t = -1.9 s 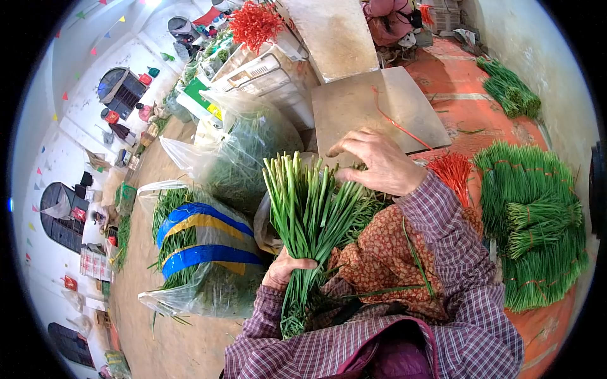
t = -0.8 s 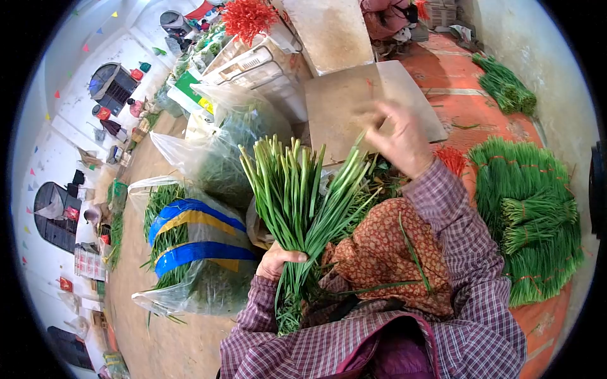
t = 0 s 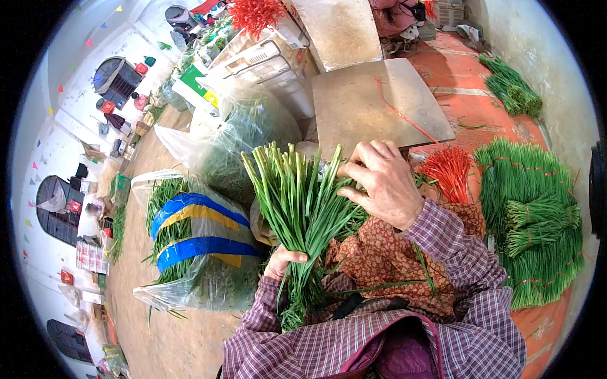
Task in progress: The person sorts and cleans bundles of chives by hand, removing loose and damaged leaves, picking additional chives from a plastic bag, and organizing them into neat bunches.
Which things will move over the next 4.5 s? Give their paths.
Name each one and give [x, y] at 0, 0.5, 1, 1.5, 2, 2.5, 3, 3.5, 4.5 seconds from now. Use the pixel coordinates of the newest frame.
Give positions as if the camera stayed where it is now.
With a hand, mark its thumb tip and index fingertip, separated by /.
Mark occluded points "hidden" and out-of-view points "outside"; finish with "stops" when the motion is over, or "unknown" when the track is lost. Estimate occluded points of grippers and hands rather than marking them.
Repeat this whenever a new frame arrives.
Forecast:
bunch of green chives: [300, 220] [296, 220] [304, 224] [310, 223] [316, 226] [321, 221] [320, 218] [312, 213] [391, 167]
left hand: [302, 255]/[310, 245] [299, 256]/[310, 245] [306, 263]/[315, 239] [317, 264]/[321, 232] [324, 264]/[323, 230] [327, 257]/[327, 234] [330, 250]/[329, 229] [322, 244]/[319, 226] [390, 246]/[369, 186]
right hand: [347, 190]/[350, 174] [399, 125]/[408, 120] [342, 176]/[345, 156] [363, 140]/[368, 129] [339, 191]/[351, 165] [361, 137]/[362, 139] [339, 180]/[353, 178] [373, 187]/[390, 155] [395, 176]/[367, 169]

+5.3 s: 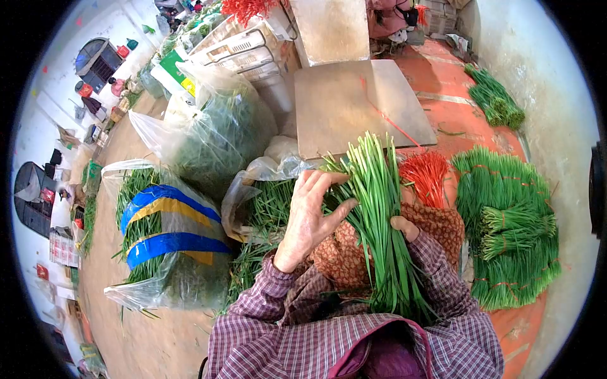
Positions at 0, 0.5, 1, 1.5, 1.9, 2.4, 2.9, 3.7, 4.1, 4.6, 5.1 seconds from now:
bunch of green chives: [382, 223] [380, 229] [380, 234] [381, 241] [382, 248] [362, 263] [362, 263] [424, 235] [410, 233] [393, 246] [396, 252]
single chive stalk: hidden hidden hidden hidden hidden [332, 229] [331, 223] [229, 212] [350, 223] [356, 234] hidden
left hand: [352, 203]/[343, 180] [343, 205]/[340, 196] [336, 195]/[332, 184] [347, 203]/[339, 197] [322, 178]/[315, 183] [320, 187]/[318, 193] [311, 176]/[315, 184] [200, 154]/[209, 156] [311, 166]/[319, 169] [322, 189]/[325, 193] [308, 173]/[323, 184]
right hand: [393, 222]/[364, 214] [387, 231]/[364, 205] [389, 244]/[364, 230] [387, 257]/[363, 249] [391, 261]/[371, 247] [380, 287]/[357, 265] [380, 292]/[349, 280] [438, 243]/[408, 231] [426, 239]/[395, 225] [405, 265]/[376, 252] [405, 279]/[380, 261]

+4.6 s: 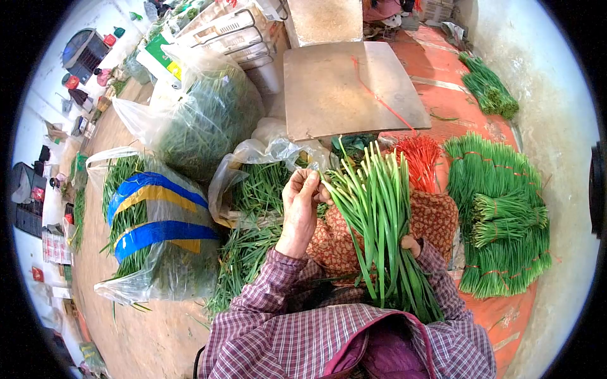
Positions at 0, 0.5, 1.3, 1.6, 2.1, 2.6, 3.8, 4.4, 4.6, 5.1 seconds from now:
bunch of green chives: [387, 232] [389, 238] [398, 236] [394, 236] [391, 238] [386, 238] [372, 228] [337, 230] [340, 232] [352, 241]
left hand: [313, 171]/[316, 176] [297, 155]/[313, 166] [287, 182]/[288, 189] [335, 205]/[334, 193] [345, 206]/[345, 195] [352, 205]/[346, 203] [307, 220]/[330, 192] [315, 210]/[326, 191] [316, 211]/[337, 195] [322, 212]/[344, 195]
right hand: [399, 252]/[369, 238] [399, 266]/[372, 247] [407, 252]/[381, 238] [405, 255]/[379, 235] [400, 258]/[378, 233] [394, 264]/[375, 233] [373, 252]/[368, 216] [333, 272]/[361, 207] [347, 277]/[362, 215] [350, 199]/[357, 189]

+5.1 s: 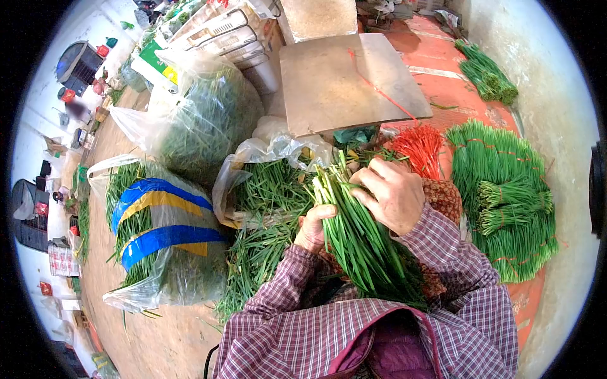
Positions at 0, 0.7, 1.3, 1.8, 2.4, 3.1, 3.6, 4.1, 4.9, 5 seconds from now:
bunch of green chives: [360, 235] [363, 240] [368, 248] [369, 245] [370, 246] [279, 188] [256, 192] [258, 197] [265, 203] [267, 202]
left hand: [329, 207]/[349, 189] [337, 210]/[358, 185] [341, 228]/[345, 193] [348, 213]/[358, 188] [341, 206]/[347, 187] [196, 157]/[196, 145] [165, 173]/[164, 158] [195, 165]/[193, 150] [194, 176]/[193, 165] [195, 174]/[196, 164]
right hand: [357, 192]/[363, 181] [363, 143]/[369, 116] [319, 212]/[308, 194] [375, 178]/[370, 159] [380, 209]/[384, 204] [353, 226]/[339, 219] [395, 161]/[398, 160] [265, 190]/[264, 177] [299, 169]/[300, 159] [303, 164]/[307, 155]

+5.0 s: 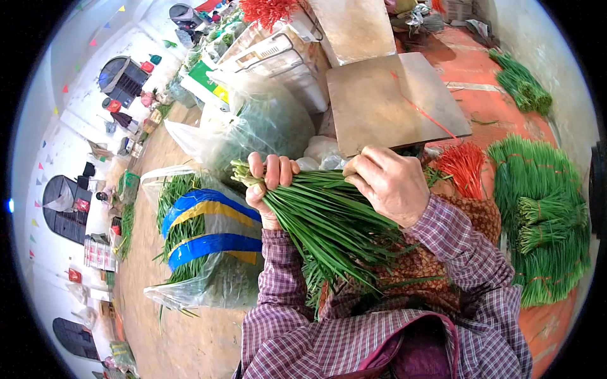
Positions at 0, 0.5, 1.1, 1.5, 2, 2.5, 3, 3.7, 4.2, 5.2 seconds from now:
bunch of green chives: [321, 213] [327, 215] [340, 226] [325, 212] [325, 219] [326, 221] [308, 212] [312, 215] stops
left hand: [259, 186]/[259, 178] [277, 190]/[272, 179] [294, 194]/[288, 184] [267, 198]/[265, 190] [269, 207]/[266, 194] [277, 207]/[274, 191] [221, 207]/[217, 196] [221, 202]/[219, 190] [224, 199]/[222, 189] [229, 196]/[227, 185]
right hand: [353, 181]/[357, 173] [349, 180]/[355, 174] [329, 186]/[331, 185] [390, 255]/[387, 254] [345, 215]/[350, 205] [338, 205]/[344, 199] [412, 163]/[415, 163] [372, 201]/[373, 191] [362, 199]/[361, 187] [357, 192]/[356, 187]

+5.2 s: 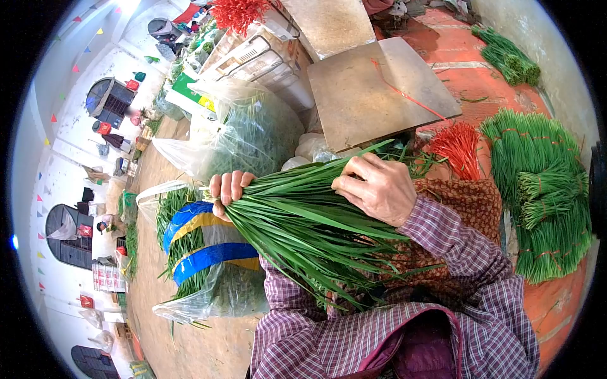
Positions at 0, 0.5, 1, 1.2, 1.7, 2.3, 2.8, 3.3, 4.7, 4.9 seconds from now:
bunch of green chives: [305, 216] [306, 215] [308, 201] [309, 202] [293, 201] [301, 72] [412, 42] [395, 95] [404, 99] [404, 99]
red tie string: [402, 94] [402, 94] [402, 94] [402, 94] [402, 91] hidden hidden [391, 129] stops
left hand: [217, 209]/[214, 198] [220, 207]/[217, 195] [220, 194]/[218, 188] [221, 196]/[219, 189] [212, 180]/[210, 172] [221, 53]/[228, 49] [380, 8]/[371, 7] [320, 78]/[322, 78] [324, 263]/[322, 260] [287, 273]/[290, 274]
right hand: [344, 190]/[343, 185] [341, 187]/[345, 182] [403, 167]/[399, 167] [389, 214]/[389, 208] [415, 105]/[422, 101] [407, 67]/[404, 67] [415, 52]/[409, 8] [385, 110]/[371, 75] [398, 210]/[399, 208] [374, 200]/[372, 199]

